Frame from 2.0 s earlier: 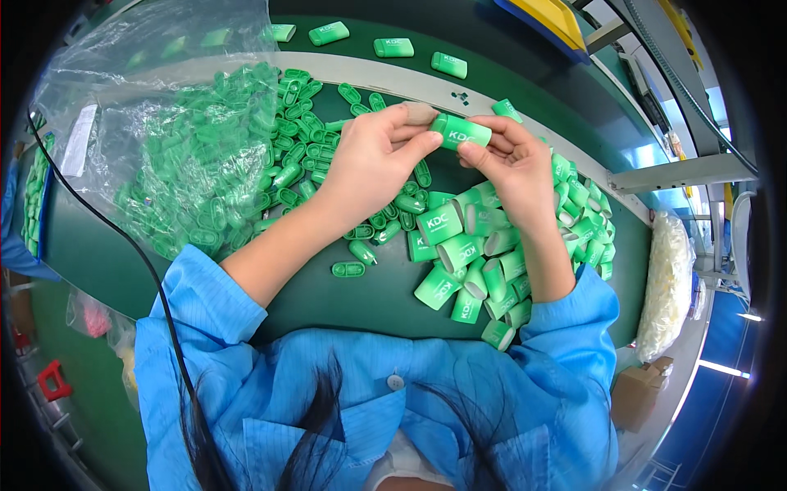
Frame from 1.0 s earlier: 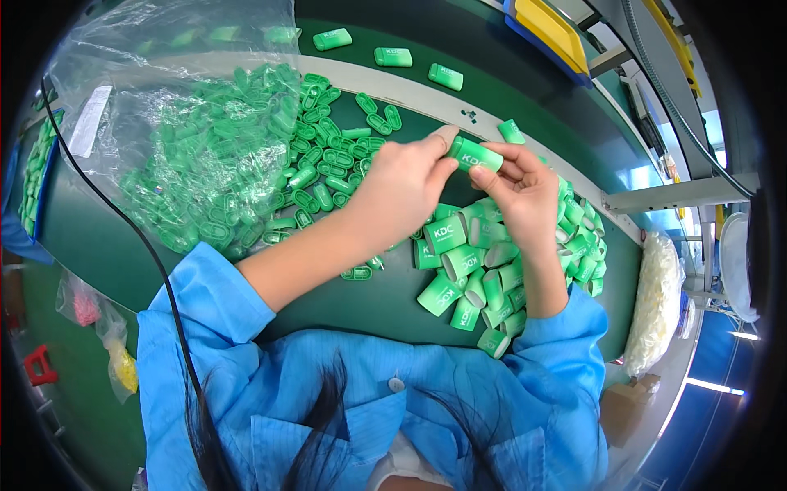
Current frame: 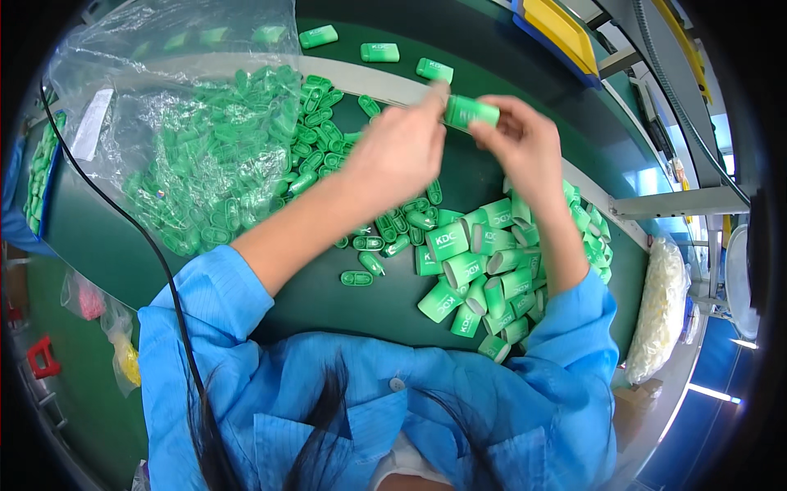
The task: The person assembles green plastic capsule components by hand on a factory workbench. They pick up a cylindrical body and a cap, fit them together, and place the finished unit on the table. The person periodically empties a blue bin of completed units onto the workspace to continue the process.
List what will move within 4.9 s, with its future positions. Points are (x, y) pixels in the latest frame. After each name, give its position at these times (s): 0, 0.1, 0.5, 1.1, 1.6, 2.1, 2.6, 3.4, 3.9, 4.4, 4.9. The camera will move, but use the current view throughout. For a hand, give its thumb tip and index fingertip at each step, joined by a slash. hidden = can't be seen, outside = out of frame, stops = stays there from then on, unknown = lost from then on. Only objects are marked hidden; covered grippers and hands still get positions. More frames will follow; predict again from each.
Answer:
green KDC capsule body: (472, 114) (486, 89) (459, 79) stops
green KDC capsule body: (522, 139) (522, 139) (520, 134) (496, 140) (488, 160) (490, 161) (477, 151) (499, 93) stops
green KDC capsule body: hidden hidden hidden hidden hidden hidden hidden (502, 172) (493, 148) (487, 168) (481, 171)
green oval cap: hidden hidden hidden (458, 136) (455, 143) (467, 150) (457, 139) hidden hidden hidden hidden
green oval cap: hidden hidden hidden hidden hidden hidden hidden hidden (447, 136) (455, 154) (458, 158)
left hand: (431, 127)/(441, 92) (390, 86)/(407, 56) (367, 110)/(377, 95) (457, 149)/(460, 134) (454, 156)/(455, 138) (462, 163)/(465, 138) (449, 158)/(455, 123) (448, 166)/(445, 154) (451, 145)/(456, 131) (454, 163)/(457, 147) (449, 173)/(458, 143)
right hand: (477, 128)/(481, 106) (488, 96)/(494, 84) (513, 137)/(525, 114) (471, 148)/(476, 127) (477, 167)/(474, 148) (484, 174)/(487, 146) (468, 164)/(480, 142) (497, 171)/(512, 158) (481, 155)/(484, 135) (477, 172)/(477, 150) (477, 175)/(481, 155)

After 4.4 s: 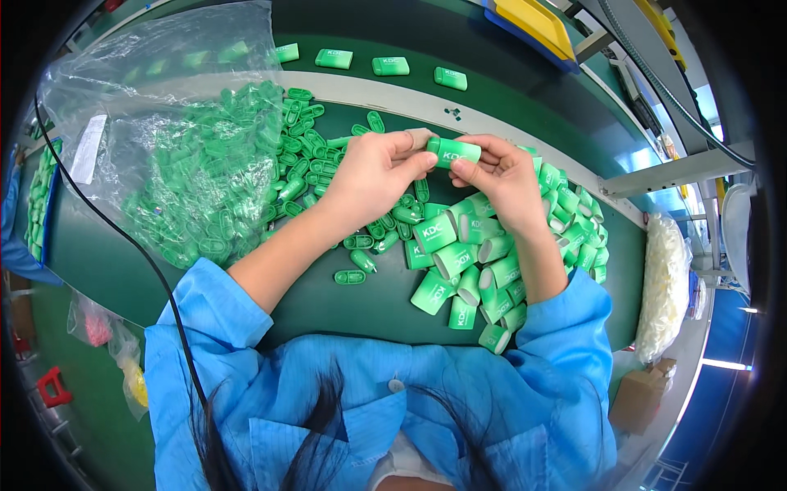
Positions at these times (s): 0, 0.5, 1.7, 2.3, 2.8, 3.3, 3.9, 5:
green KDC capsule body: (459, 153) (450, 156) (396, 66) stops
green KDC capsule body: hidden hidden (475, 214) (462, 153) (465, 159) (447, 162) (485, 95) (450, 87)
green oval cap: hidden hidden hidden (428, 134) (443, 153) (441, 148) hidden hidden
left hand: (431, 156)/(434, 141) (427, 166)/(433, 136) (437, 168)/(431, 156) (429, 146)/(432, 131) (439, 166)/(437, 143) (431, 176)/(435, 130) (384, 125)/(377, 117) (432, 155)/(434, 139)
right hand: (456, 162)/(454, 141) (456, 165)/(458, 145) (481, 232)/(469, 196) (456, 164)/(456, 140) (458, 173)/(456, 147) (449, 171)/(460, 143) (491, 92)/(500, 84) (452, 164)/(451, 144)

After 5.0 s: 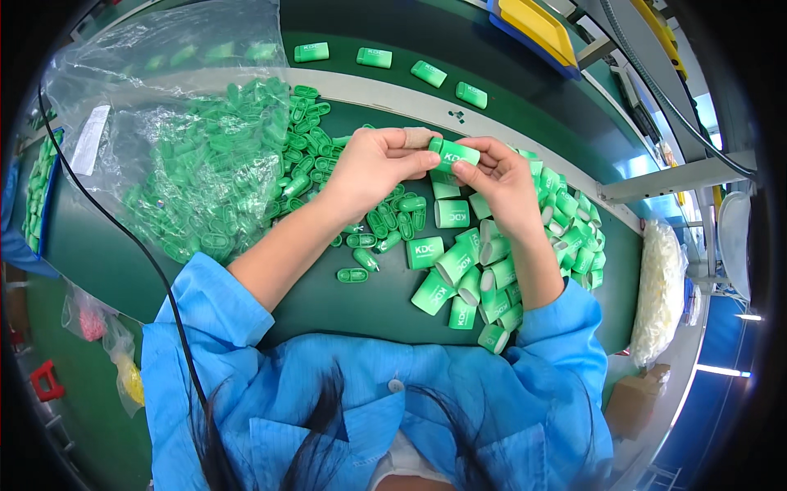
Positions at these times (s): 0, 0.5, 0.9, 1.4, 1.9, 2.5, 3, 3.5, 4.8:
green KDC capsule body: (459, 157) (461, 164) (459, 164) (496, 102) (480, 98) stops
green KDC capsule body: (445, 184) (445, 184) (445, 184) (445, 184) (459, 166) (460, 157) (459, 158) (481, 106) (464, 90)
green KDC capsule body: (451, 214) (451, 214) (451, 214) (451, 214) (451, 214) (451, 214) (451, 214) (451, 214) (462, 149)
green oval cap: hidden hidden hidden hidden (421, 140) (436, 144) (439, 149) hidden hidden
left hand: (435, 157)/(437, 141) (440, 172)/(444, 142) (438, 174)/(443, 135) (367, 135)/(383, 121) (416, 150)/(420, 136) (433, 153)/(434, 138) (438, 165)/(439, 141) (423, 136)/(428, 100) (431, 145)/(437, 138)
right hand: (455, 165)/(454, 146) (464, 177)/(465, 151) (466, 169)/(472, 148) (496, 103)/(508, 95) (447, 176)/(460, 157) (457, 161)/(458, 140) (460, 167)/(461, 143) (482, 113)/(483, 99) (465, 156)/(468, 140)

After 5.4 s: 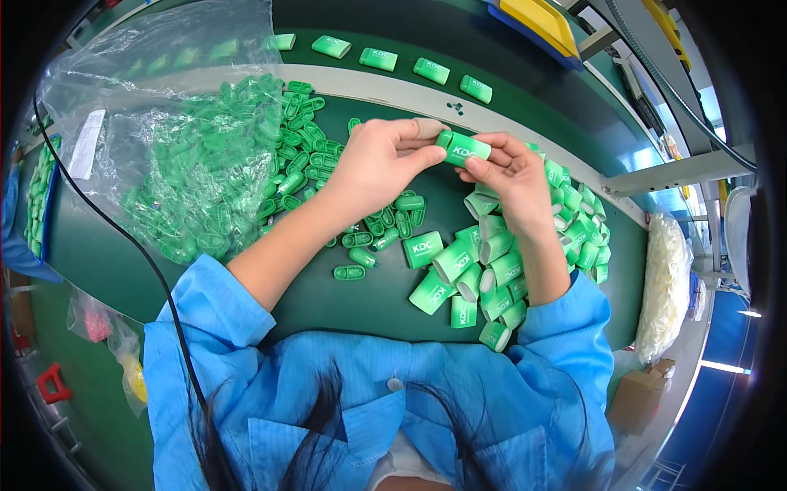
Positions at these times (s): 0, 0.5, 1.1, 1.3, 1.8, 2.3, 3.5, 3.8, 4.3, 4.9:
green KDC capsule body: (467, 151) (465, 150) (498, 89) (496, 90) (420, 62) stops
green KDC capsule body: hidden hidden hidden hidden (457, 249) (455, 148) (509, 85) (504, 91) (473, 78) (473, 78)
green KDC capsule body: hidden hidden hidden hidden hidden hidden hidden hidden (473, 179) (460, 146)
left hand: (439, 154)/(441, 130) (440, 158)/(440, 128) (417, 202)/(423, 175) (412, 206)/(418, 186) (430, 161)/(431, 150) (430, 148)/(430, 132) (428, 178)/(438, 131) (396, 230)/(402, 170) (402, 153)/(402, 135) (408, 140)/(408, 138)
right hand: (470, 158)/(469, 139) (467, 163)/(470, 141) (500, 90)/(506, 90) (509, 96)/(515, 91) (466, 251)/(446, 224) (458, 156)/(455, 140) (512, 92)/(511, 89) (514, 93)/(518, 91) (470, 193)/(474, 157) (458, 158)/(479, 140)

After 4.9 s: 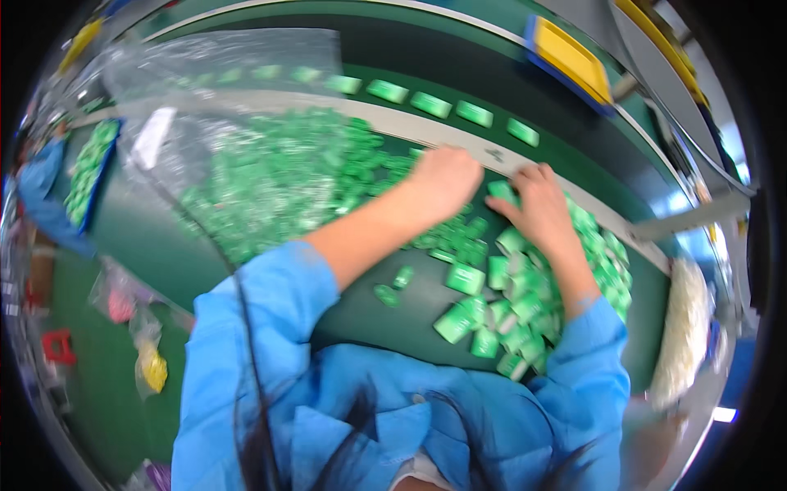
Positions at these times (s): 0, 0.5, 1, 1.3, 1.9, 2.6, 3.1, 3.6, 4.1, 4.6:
green KDC capsule body: (502, 193) (483, 184) (498, 192) (507, 192) (510, 175) (509, 183) (517, 190) (505, 183) (502, 190) (507, 193)
green oval cap: hidden (480, 170) (495, 176) (500, 172) (503, 159) (501, 176) (507, 181) (480, 178) stops
left hand: (456, 182)/(456, 181) (472, 186)/(472, 173) (488, 190)/(490, 175) (493, 182)/(496, 163) (495, 174)/(497, 159) (492, 190)/(499, 172) (499, 193)/(507, 169) (474, 192)/(479, 164) (479, 191)/(480, 177) (480, 190)/(483, 182)
right hand: (498, 203)/(519, 189) (496, 194)/(499, 180) (508, 196)/(511, 181) (517, 198)/(516, 182) (521, 179)/(520, 163) (519, 195)/(522, 175) (524, 198)/(527, 178) (500, 196)/(502, 180) (501, 197)/(501, 185) (501, 200)/(499, 187)

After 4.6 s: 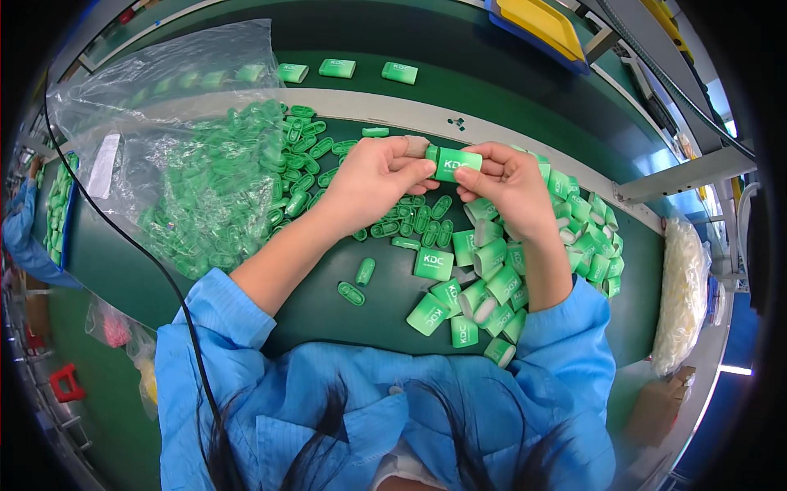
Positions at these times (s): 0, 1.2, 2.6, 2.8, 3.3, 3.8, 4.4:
green KDC capsule body: (459, 166) (458, 89) (429, 88) stops
left hand: (434, 165)/(438, 155) (384, 115)/(386, 101) (433, 152)/(441, 141) (439, 164)/(446, 151) (431, 155)/(440, 139) (442, 168)/(446, 145) (430, 172)/(433, 132)
right hand: (460, 172)/(457, 157) (461, 92)/(472, 87) (467, 165)/(467, 142) (463, 162)/(470, 135) (459, 172)/(459, 160) (464, 176)/(464, 158) (455, 171)/(459, 156)

